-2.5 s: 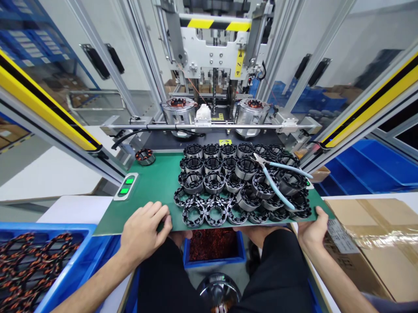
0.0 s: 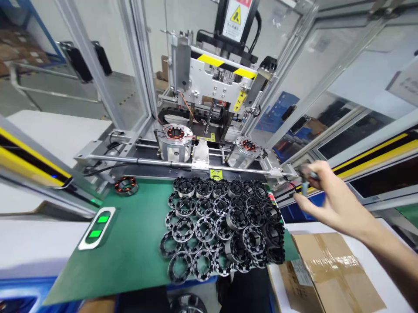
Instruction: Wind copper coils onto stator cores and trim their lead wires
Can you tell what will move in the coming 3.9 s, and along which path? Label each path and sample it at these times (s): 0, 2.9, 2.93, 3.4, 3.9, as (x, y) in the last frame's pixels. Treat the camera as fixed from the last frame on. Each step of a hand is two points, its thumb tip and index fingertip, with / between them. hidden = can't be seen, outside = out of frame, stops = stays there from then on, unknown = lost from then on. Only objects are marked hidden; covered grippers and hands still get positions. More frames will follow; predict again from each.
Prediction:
light blue-handled wire cutters: (306, 181) (194, 125) (194, 126) (265, 181) (249, 214)
right hand: (293, 190)/(300, 179) (170, 123)/(189, 120) (172, 127)/(189, 122) (256, 200)/(232, 163) (263, 240)/(251, 215)

